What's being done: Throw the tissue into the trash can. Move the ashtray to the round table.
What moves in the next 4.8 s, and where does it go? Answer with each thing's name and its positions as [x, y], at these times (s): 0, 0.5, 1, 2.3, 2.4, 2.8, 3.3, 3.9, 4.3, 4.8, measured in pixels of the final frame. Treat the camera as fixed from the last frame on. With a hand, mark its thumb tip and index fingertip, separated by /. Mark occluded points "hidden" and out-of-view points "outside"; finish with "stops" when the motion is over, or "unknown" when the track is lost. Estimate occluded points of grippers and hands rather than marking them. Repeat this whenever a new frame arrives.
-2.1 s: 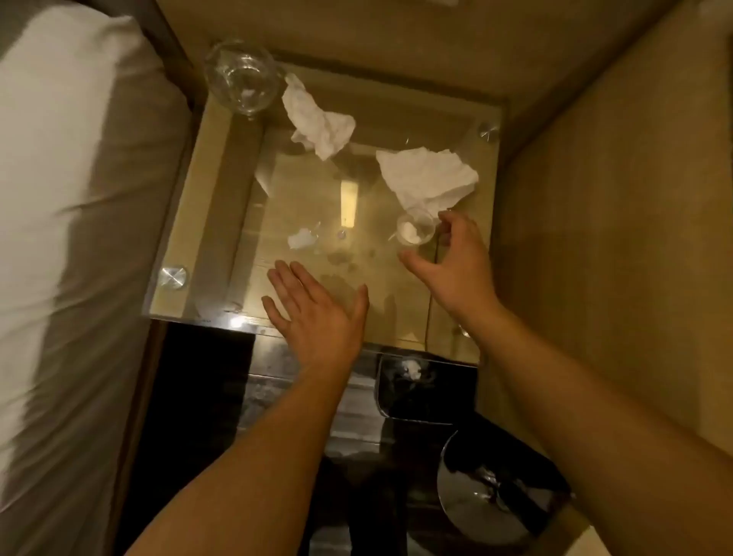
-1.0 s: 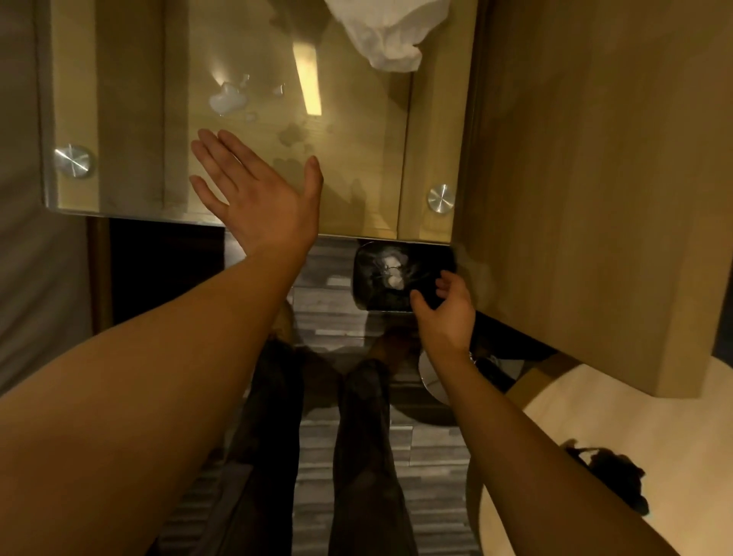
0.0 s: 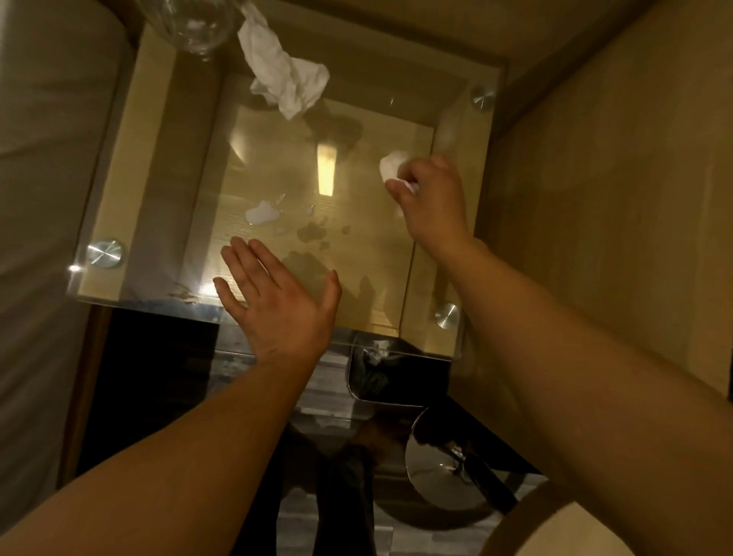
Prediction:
wide white tissue: [395, 169] [426, 391] [385, 361] [385, 361] [385, 361] [385, 361] hidden hidden hidden hidden
crumpled white tissue: [281, 69] [281, 69] hidden [324, 112] [355, 129] [459, 356] [406, 371] [392, 363] stops
left hand: [325, 269]/[246, 244] [326, 270]/[246, 245] [325, 267]/[244, 243] [321, 269]/[247, 245] [320, 270]/[247, 245] [322, 270]/[247, 245] [321, 268]/[243, 242] [253, 256]/[212, 237] [123, 63]/[120, 83] outside/[134, 13]
right hand: [390, 182]/[396, 185] [437, 389]/[429, 398] [422, 396]/[417, 385] [320, 135]/[327, 137] [345, 150]/[352, 155] [449, 379]/[449, 386] [406, 398]/[404, 387] [448, 300]/[441, 315] [299, 51]/[307, 77] [232, 10]/[233, 21]

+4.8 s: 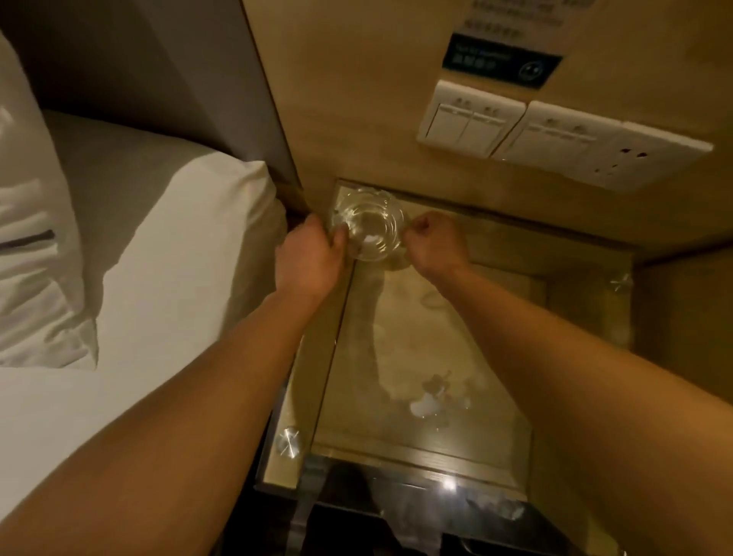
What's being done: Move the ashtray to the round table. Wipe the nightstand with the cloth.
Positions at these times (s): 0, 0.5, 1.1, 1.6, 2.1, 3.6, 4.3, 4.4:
glass ashtray: [370, 224] [396, 232] outside outside outside outside hidden hidden
dark cloth: outside outside outside outside outside outside [540, 509] [477, 423]
left hand: [340, 221]/[327, 236] [365, 228]/[356, 245] outside outside outside outside [520, 503]/[528, 518] [455, 414]/[459, 423]
right hand: [405, 230]/[403, 236] [434, 242]/[431, 249] outside outside outside outside [575, 526]/[582, 527] [505, 437]/[513, 437]

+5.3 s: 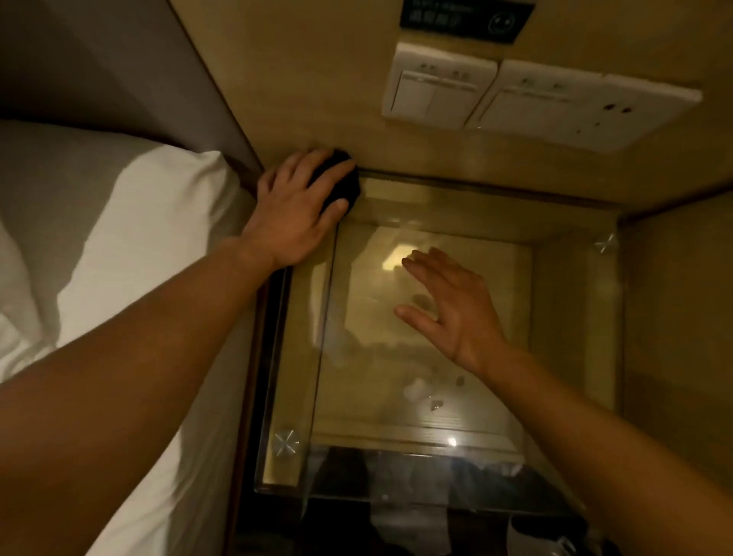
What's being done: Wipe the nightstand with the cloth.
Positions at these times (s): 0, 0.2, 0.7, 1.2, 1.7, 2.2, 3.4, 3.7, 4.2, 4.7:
dark cloth: [334, 180] [331, 179] [322, 184] [320, 238] [312, 335] [305, 396] [444, 383] [405, 214] [382, 203] [395, 244]
left hand: [343, 201]/[346, 165] [353, 207]/[356, 176] [355, 216]/[352, 184] [361, 283]/[360, 248] [349, 391]/[352, 348] [342, 461]/[345, 414] [401, 407]/[404, 374] [338, 382]/[329, 337] stops
right hand: [398, 305]/[406, 262] [433, 346]/[445, 269] [436, 410]/[451, 309] [435, 410]/[450, 309] [433, 414]/[450, 312] [433, 417]/[450, 313] [442, 403]/[431, 372] [408, 230]/[409, 184] [370, 235]/[350, 194] [376, 282]/[361, 236]

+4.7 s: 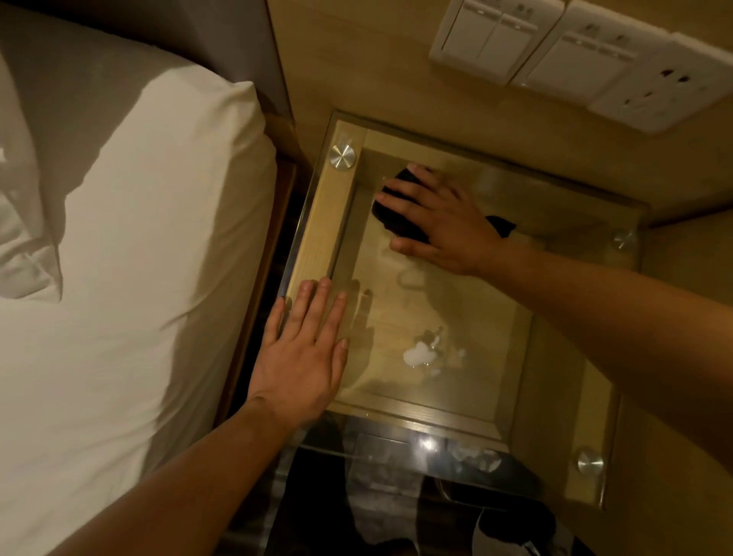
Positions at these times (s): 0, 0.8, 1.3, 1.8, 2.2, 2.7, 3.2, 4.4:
dark cloth: [415, 209] [404, 355] [395, 420] [433, 529] [542, 265] [506, 195] [482, 266] [501, 517]
left hand: [340, 339]/[334, 292] [343, 336]/[337, 290] [345, 338]/[339, 288] [378, 331]/[370, 284] [414, 315]/[412, 268] [411, 318]/[408, 271] [413, 317]/[411, 272] [495, 334]/[495, 287]
right hand: [393, 239]/[383, 192] [380, 397]/[370, 339] [369, 471]/[355, 406] [423, 518]/[400, 499] [564, 236]/[541, 215] [486, 213]/[476, 176] [462, 303]/[453, 257] [492, 529]/[471, 501]

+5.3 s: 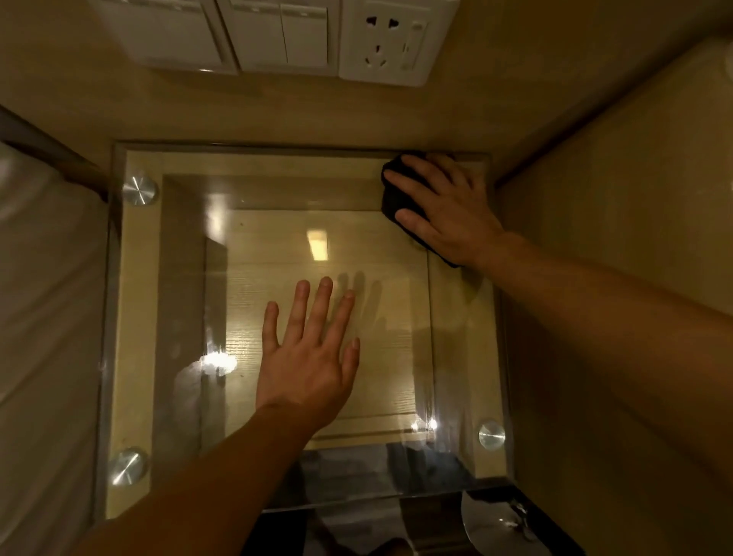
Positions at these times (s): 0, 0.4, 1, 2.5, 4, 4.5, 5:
dark cloth: [412, 199] [408, 274] [424, 416] [460, 176] [480, 446] [514, 551] outside
left hand: [352, 338]/[342, 290] [352, 338]/[343, 291] [354, 338]/[343, 291] [398, 345]/[392, 296] [398, 342]/[393, 295] [399, 352]/[387, 302] outside
right hand: [400, 213]/[392, 176] [398, 304]/[385, 262] [415, 457]/[399, 403] [448, 196]/[447, 159] [475, 473]/[465, 436] outside/[500, 521] outside

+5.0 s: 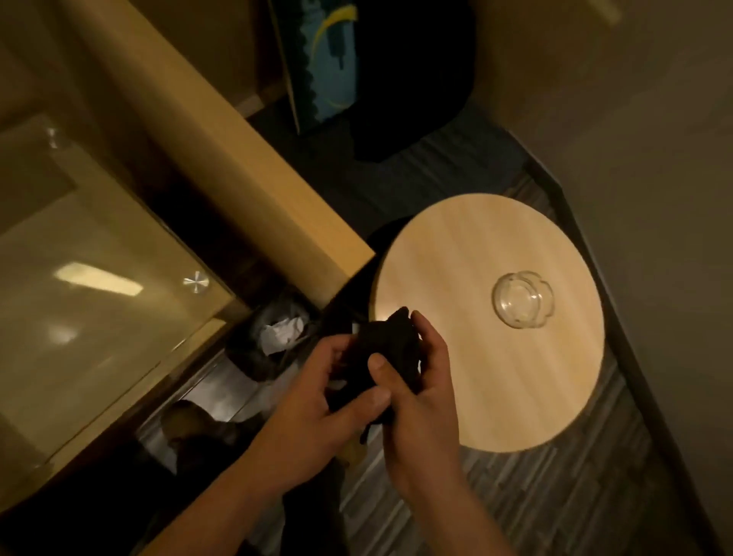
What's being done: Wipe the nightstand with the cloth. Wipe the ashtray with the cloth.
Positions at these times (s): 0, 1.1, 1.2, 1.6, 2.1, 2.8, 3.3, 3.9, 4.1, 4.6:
glass ashtray: [523, 299] [523, 299] [523, 299] [522, 303] [474, 312] [506, 334] [513, 336] [527, 345] [533, 334] [514, 341]
dark cloth: [381, 361] [466, 360] [466, 360] [466, 360] [464, 368] [527, 334] [527, 338] [549, 344] [543, 342] [531, 341]
left hand: [388, 394]/[378, 345] [469, 316]/[462, 296] [496, 293]/[479, 279] [515, 291]/[512, 282] [465, 297]/[461, 298] [505, 314]/[514, 315] [509, 320]/[530, 320] [519, 327]/[529, 320] [523, 322]/[532, 314] [528, 296]/[517, 329]
right hand: [367, 360]/[403, 316] [527, 360]/[530, 348] [546, 333]/[543, 333] [539, 328]/[538, 334] [482, 377]/[486, 385] [533, 340]/[541, 324] [525, 329]/[546, 302] [549, 324]/[587, 305] [556, 333]/[580, 321] [553, 329]/[545, 311]

